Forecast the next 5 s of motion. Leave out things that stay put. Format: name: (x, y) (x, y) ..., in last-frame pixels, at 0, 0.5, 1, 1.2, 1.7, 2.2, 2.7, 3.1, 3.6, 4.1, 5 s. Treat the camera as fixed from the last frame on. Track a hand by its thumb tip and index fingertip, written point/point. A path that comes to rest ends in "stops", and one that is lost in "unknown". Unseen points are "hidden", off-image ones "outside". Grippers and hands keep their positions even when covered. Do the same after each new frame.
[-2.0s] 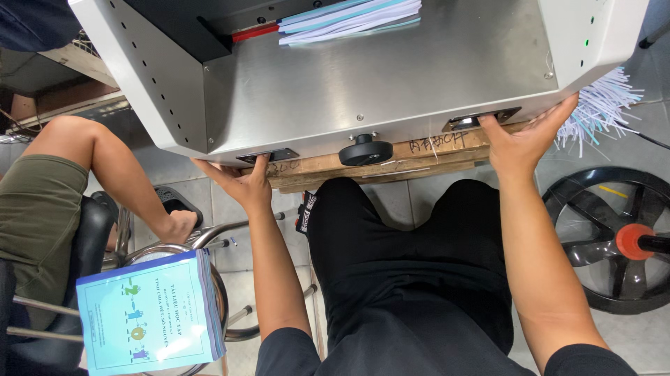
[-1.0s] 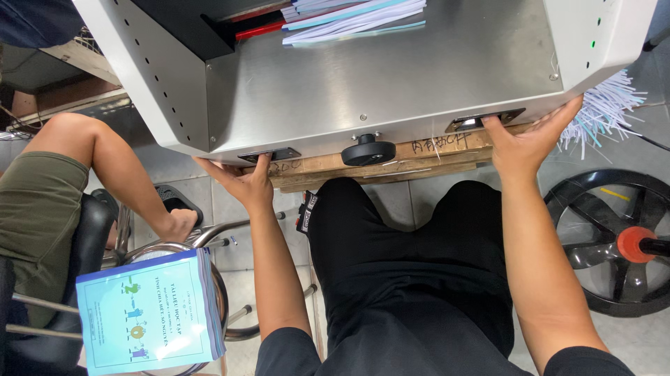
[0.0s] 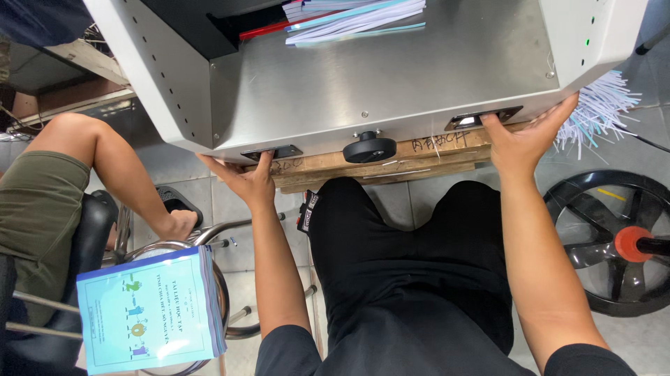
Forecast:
bundle of paper trimming strips: (356, 21) (356, 21) (346, 16) (344, 33) (340, 43) (359, 40) (656, 53) outside hidden hidden hidden
left hand: (270, 149)/(198, 149) (273, 149)/(195, 143) (268, 152)/(196, 142) (270, 151)/(197, 141) (269, 150)/(197, 142) (267, 151)/(197, 144) (267, 152)/(201, 146) (260, 153)/(193, 148) (265, 162)/(233, 161) (288, 20)/(269, 4) (282, 9)/outside
right hand: (487, 117)/(565, 87) (461, 83)/(471, 63) (419, 25)/(421, 10) (424, 59)/(429, 38) (361, 62)/(363, 28) (386, 60)/(376, 38) (486, 116)/(475, 96) (641, 60)/(665, 45) (629, 30)/(637, 25) (438, 17)/outside (432, 7)/outside

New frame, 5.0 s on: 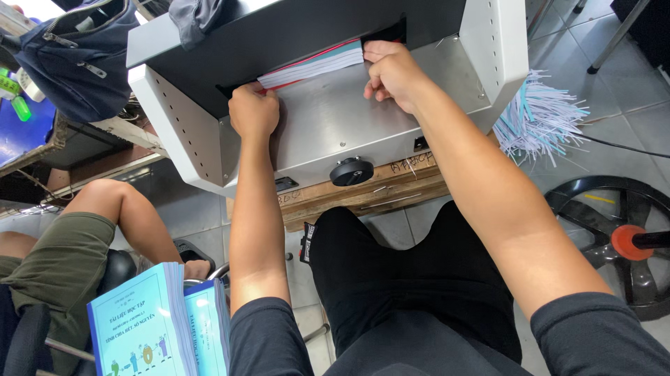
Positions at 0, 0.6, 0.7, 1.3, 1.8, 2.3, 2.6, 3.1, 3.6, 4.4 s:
stack of light blue booklets: (311, 66) (324, 68) (329, 74) (357, 133) (355, 148) (351, 202) (366, 166) (391, 128) (352, 111) (351, 115)
left hand: (269, 93)/(260, 88) (279, 104)/(272, 97) (285, 113)/(279, 107) (295, 224)/(310, 207) (350, 224)/(350, 206) (271, 258)/(286, 230) (273, 175)/(290, 167) (296, 158)/(278, 152) (340, 200)/(300, 153) (334, 198)/(299, 157)
right hand: (376, 81)/(358, 50) (385, 84)/(367, 56) (391, 94)/(374, 64) (438, 173)/(418, 169) (405, 213)/(396, 210) (464, 137)/(409, 165) (449, 174)/(427, 168) (432, 167)/(425, 150) (357, 149)/(362, 135) (350, 158)/(357, 148)

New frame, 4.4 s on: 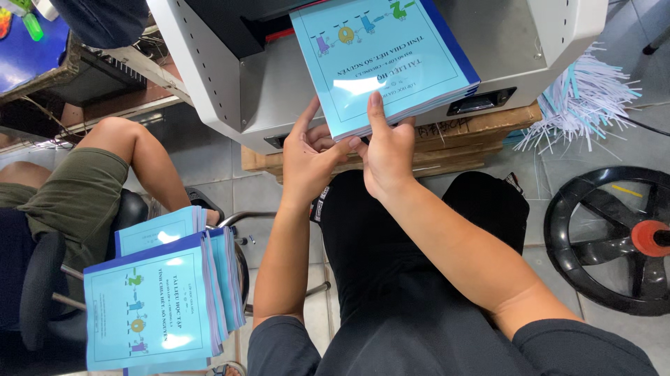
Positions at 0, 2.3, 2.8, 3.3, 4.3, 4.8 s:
stack of light blue booklets: (379, 54) hidden hidden hidden (389, 64) (400, 82)

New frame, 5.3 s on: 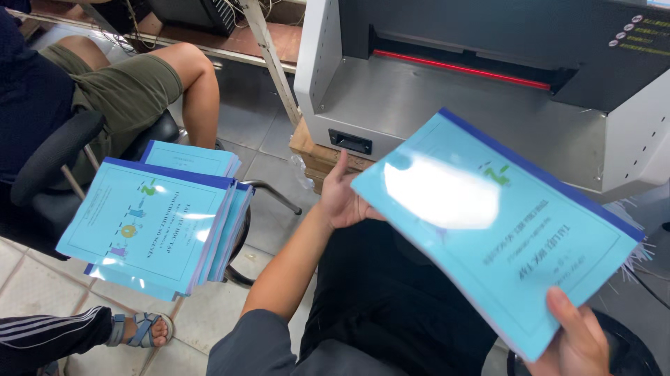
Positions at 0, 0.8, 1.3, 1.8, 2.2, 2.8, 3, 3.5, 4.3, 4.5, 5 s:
stack of light blue booklets: (497, 225) (495, 100) (487, 91) (485, 87) (489, 85) (562, 91) (600, 93) outside outside outside outside
dark gray face mask: hidden hidden outside outside outside outside outside outside (386, 3) (361, 160) (297, 191)
left hand: (342, 152)/(395, 170) (391, 102)/(381, 64) (407, 105)/(393, 58) (418, 103)/(402, 73) (429, 98)/(410, 65) (455, 61)/(456, 49) outside outside (369, 17)/outside (345, 149)/(342, 147) (294, 206)/(285, 209)
right hand: (554, 297)/(541, 266) (556, 154)/(565, 136) (535, 136)/(549, 100) (532, 131)/(544, 106) (550, 128)/(563, 97) (632, 145)/(637, 114) outside outside outside outside outside

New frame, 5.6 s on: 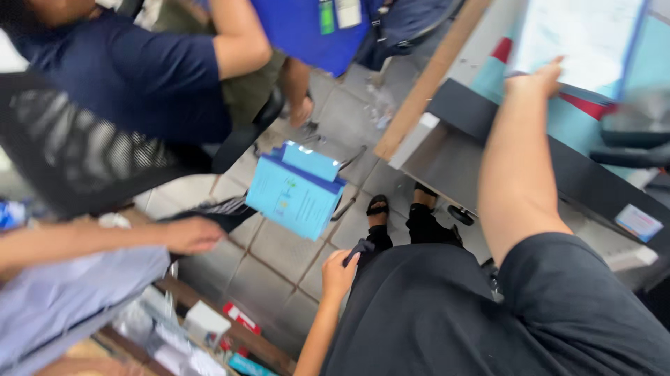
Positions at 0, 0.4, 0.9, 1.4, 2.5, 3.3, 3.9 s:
stack of light blue booklets: (576, 37) (553, 52) (545, 149) (664, 228) (341, 154) (346, 154) (367, 152)
dark gray face mask: (359, 250) (331, 267) (290, 288) (436, 180) outside stops
left hand: (356, 253)/(351, 251) (339, 255)/(335, 251) (318, 228)/(313, 217) (424, 171)/(438, 158) (290, 207)/(291, 176) (307, 170)/(327, 150) (330, 159)/(349, 138)
right hand: (572, 43)/(555, 49) (579, 123)/(556, 100) (585, 327)/(592, 282) outside (399, 215)/(412, 181) (371, 239)/(399, 202) (391, 250)/(429, 220)

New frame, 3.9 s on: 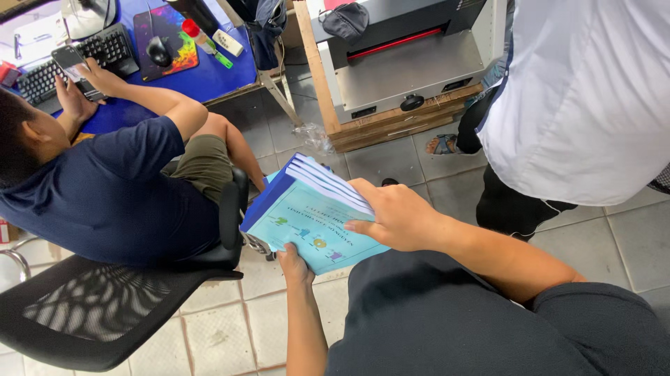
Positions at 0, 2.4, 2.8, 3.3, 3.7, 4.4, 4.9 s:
stack of light blue booklets: (312, 221) (476, 72) (504, 49) (504, 49) (504, 49) hidden hidden
left hand: (288, 247)/(289, 226) (347, 297)/(341, 316) (335, 291)/(335, 306) (344, 263)/(344, 274) (351, 256)/(351, 266) (340, 248)/(343, 256) (331, 289)/(332, 293)
right hand: (350, 229)/(347, 190) (522, 117)/(531, 110) (444, 213)/(443, 209) (450, 211)/(452, 211) (444, 199)/(447, 196) (395, 198)/(395, 193) (367, 195)/(368, 189)

